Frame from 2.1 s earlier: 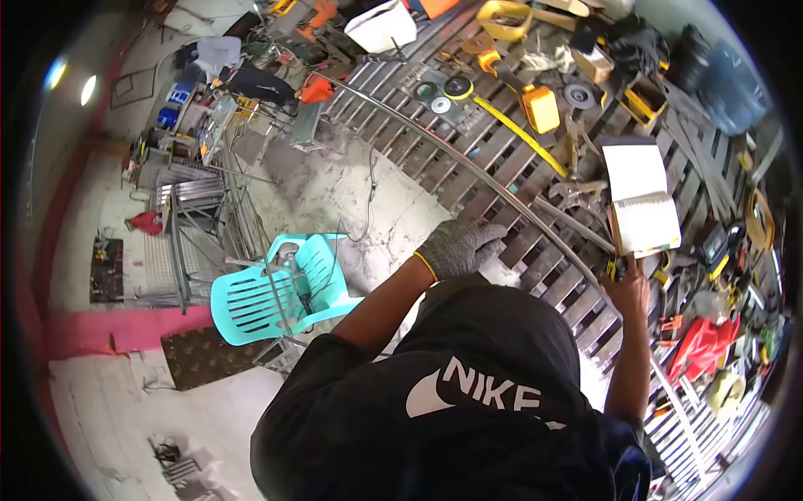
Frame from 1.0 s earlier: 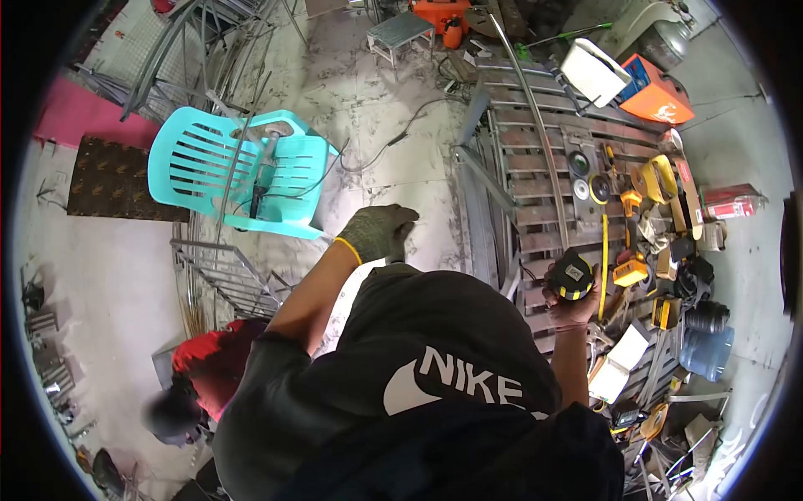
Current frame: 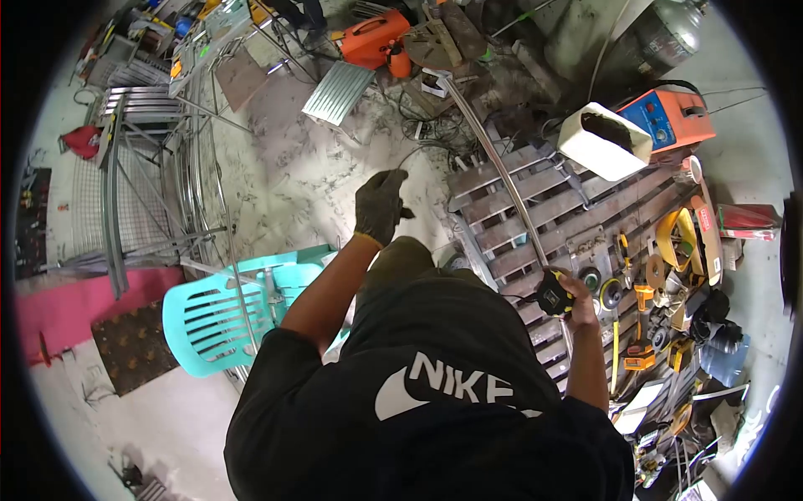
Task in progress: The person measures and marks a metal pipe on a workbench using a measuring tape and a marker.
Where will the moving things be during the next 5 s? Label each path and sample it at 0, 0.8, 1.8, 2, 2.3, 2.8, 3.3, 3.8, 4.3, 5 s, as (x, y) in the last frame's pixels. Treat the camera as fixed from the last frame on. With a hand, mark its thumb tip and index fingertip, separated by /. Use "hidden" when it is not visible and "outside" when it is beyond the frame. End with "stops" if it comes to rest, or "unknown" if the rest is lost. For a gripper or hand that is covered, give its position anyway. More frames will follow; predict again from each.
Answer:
black and yellow tape measure: (553, 294) (478, 259) (459, 245) (458, 244) (458, 246) (476, 212) (480, 148) (532, 305) (599, 321) (600, 327)
long metal pipe: (543, 263) (545, 247) (565, 254) (565, 249) (564, 248) (557, 354) stops
left hand: (402, 175)/(406, 177) (462, 107)/(466, 100) (475, 108)/(481, 103) (476, 101)/(476, 104) (479, 99)/(474, 108) (468, 134)/(462, 139) (477, 156)/(487, 153) (474, 90)/(479, 94) (450, 69)/(448, 70) (456, 82)/(443, 79)
right hand: (564, 278)/(547, 269) (469, 251)/(505, 253) (455, 235)/(496, 246) (453, 234)/(496, 246) (452, 236)/(494, 248) (463, 198)/(482, 218) (462, 151)/(504, 149) (516, 307)/(520, 316) (593, 328)/(596, 326) (590, 334)/(592, 331)

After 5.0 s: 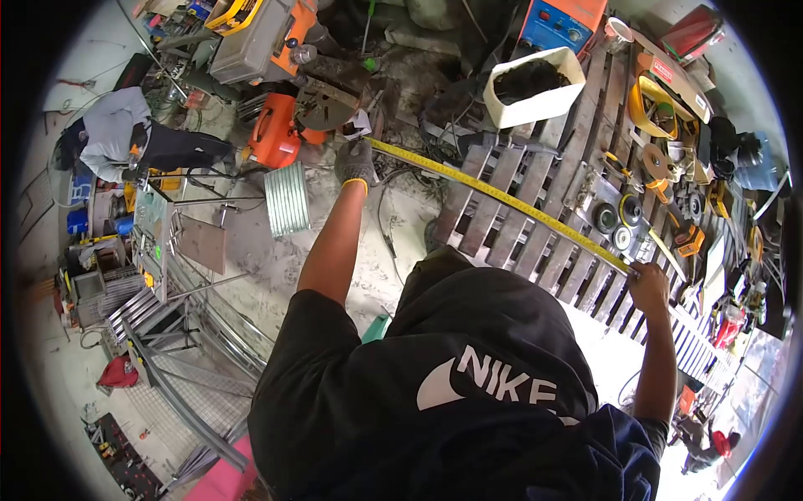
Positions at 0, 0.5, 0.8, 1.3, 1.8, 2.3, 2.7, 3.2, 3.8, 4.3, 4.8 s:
black and yellow tape measure: (636, 273) (633, 278) (630, 277) (643, 299) (674, 318) (682, 320) (687, 329) stops
left hand: (367, 142)/(355, 145) (578, 254)/(594, 230) (581, 251)/(585, 240) (573, 260)/(578, 251) (613, 270)/(627, 249) (660, 305)/(659, 300) (656, 304)/(655, 300) (594, 248)/(592, 241) (664, 310)/(666, 303) (644, 298)/(648, 290) (600, 261)/(605, 252)
right hand: (632, 275)/(632, 268) (630, 282)/(628, 281) (629, 287)/(628, 285) (647, 308)/(646, 305) (681, 331)/(679, 330) (687, 327)/(685, 323) (691, 332)/(689, 328) (687, 330)/(684, 324) (689, 330)/(686, 327) (692, 337)/(690, 335) (695, 334)/(692, 332)

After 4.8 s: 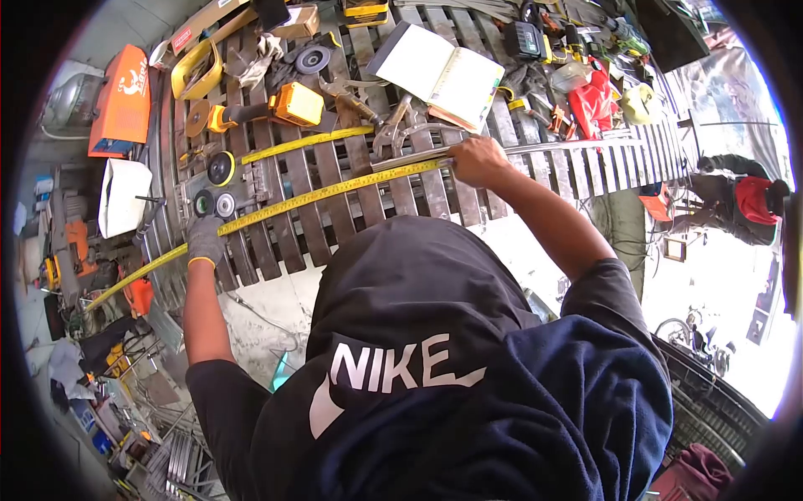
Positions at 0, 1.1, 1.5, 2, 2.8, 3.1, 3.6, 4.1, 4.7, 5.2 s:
black and yellow tape measure: (459, 159) (463, 158) (527, 147) (612, 140) (624, 140) (627, 141) (650, 147) stops
left hand: (222, 238)/(220, 227) (379, 184)/(377, 167) (377, 185)/(374, 167) (375, 184)/(371, 170) (539, 161)/(532, 128) (546, 150)/(544, 142) (527, 158)/(523, 150) (525, 161)/(521, 152) (523, 160)/(522, 145) (546, 156)/(543, 144)
right hand: (460, 162)/(459, 163) (472, 164)/(472, 164) (525, 152)/(523, 153) (602, 143)/(597, 139) (623, 140)/(619, 139) (626, 141)/(621, 142) (647, 147)/(641, 147) stops

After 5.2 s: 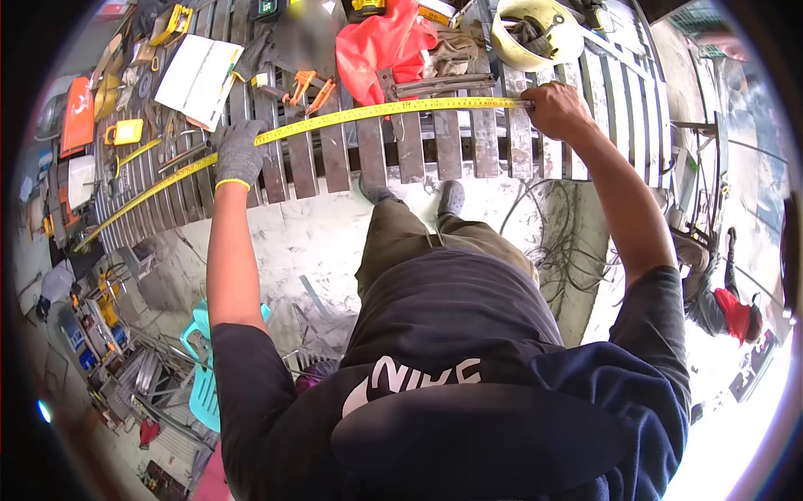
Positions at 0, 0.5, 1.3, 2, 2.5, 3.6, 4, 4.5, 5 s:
black and yellow tape measure: (534, 104) (533, 104) (542, 108) (540, 106) (537, 108) (540, 110) (542, 115) (556, 115) (556, 112)
left hand: (262, 143)/(263, 128) (359, 131)/(353, 95) (423, 114)/(430, 89) (415, 103)/(420, 96) (419, 111)/(422, 98) (426, 121)/(432, 115) stops
right hand: (534, 102)/(526, 100) (536, 103)/(525, 99) (540, 102)/(531, 101) (539, 106)/(535, 102) (542, 106)/(536, 99) (542, 108)/(542, 105) (546, 113)/(542, 106) (559, 115)/(557, 109) (559, 112)/(555, 106)

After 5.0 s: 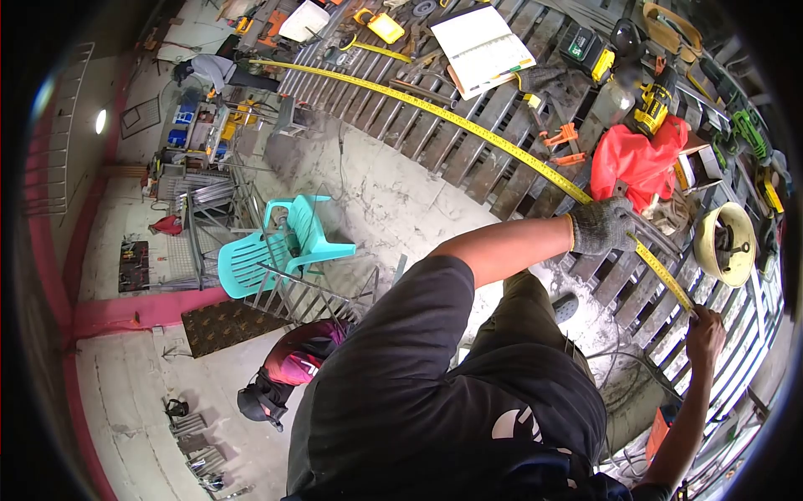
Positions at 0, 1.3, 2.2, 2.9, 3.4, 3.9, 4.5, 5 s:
black and yellow tape measure: (699, 318) (680, 333) (680, 333) (680, 333) (680, 333) (680, 333) (680, 333) (680, 314)
small marker: hidden hidden (652, 402) (603, 419) (649, 404) (702, 367) (695, 372) hidden
right hand: (697, 318)/(698, 311) (685, 349)/(716, 314) (659, 401)/(645, 394) (599, 419)/(597, 413) (647, 407)/(644, 403) (699, 364)/(700, 364) (692, 377)/(690, 380) (659, 311)/(699, 299)

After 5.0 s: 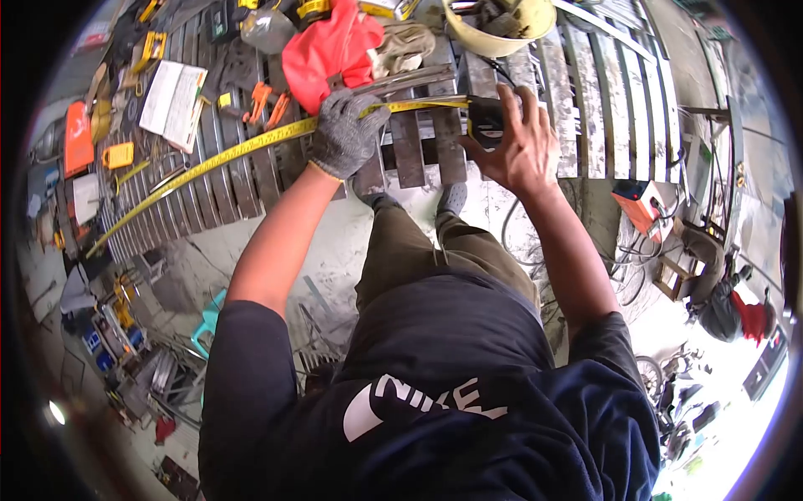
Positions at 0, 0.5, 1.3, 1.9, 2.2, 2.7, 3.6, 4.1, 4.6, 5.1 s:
black and yellow tape measure: (487, 120) (526, 111) (536, 107) (548, 117) stops
small marker: hidden hidden hidden hidden hidden hidden hidden (484, 207) (510, 231) (541, 209)
left hand: (377, 121)/(385, 111) (373, 122)/(385, 112) (376, 121)/(387, 111) (377, 121)/(388, 110) (375, 115)/(388, 103) (391, 105)/(392, 105) (403, 103)/(405, 101) (407, 107)/(404, 107) (408, 103)/(403, 101) (406, 93)/(407, 89)
right hand: (471, 138)/(504, 84) (520, 124)/(527, 92) (510, 112)/(531, 96) (457, 109)/(459, 95) (454, 107)/(460, 96) (456, 104)/(457, 96) (461, 102)/(449, 79) (487, 197)/(476, 172) (513, 238)/(498, 210) (522, 202)/(524, 197)

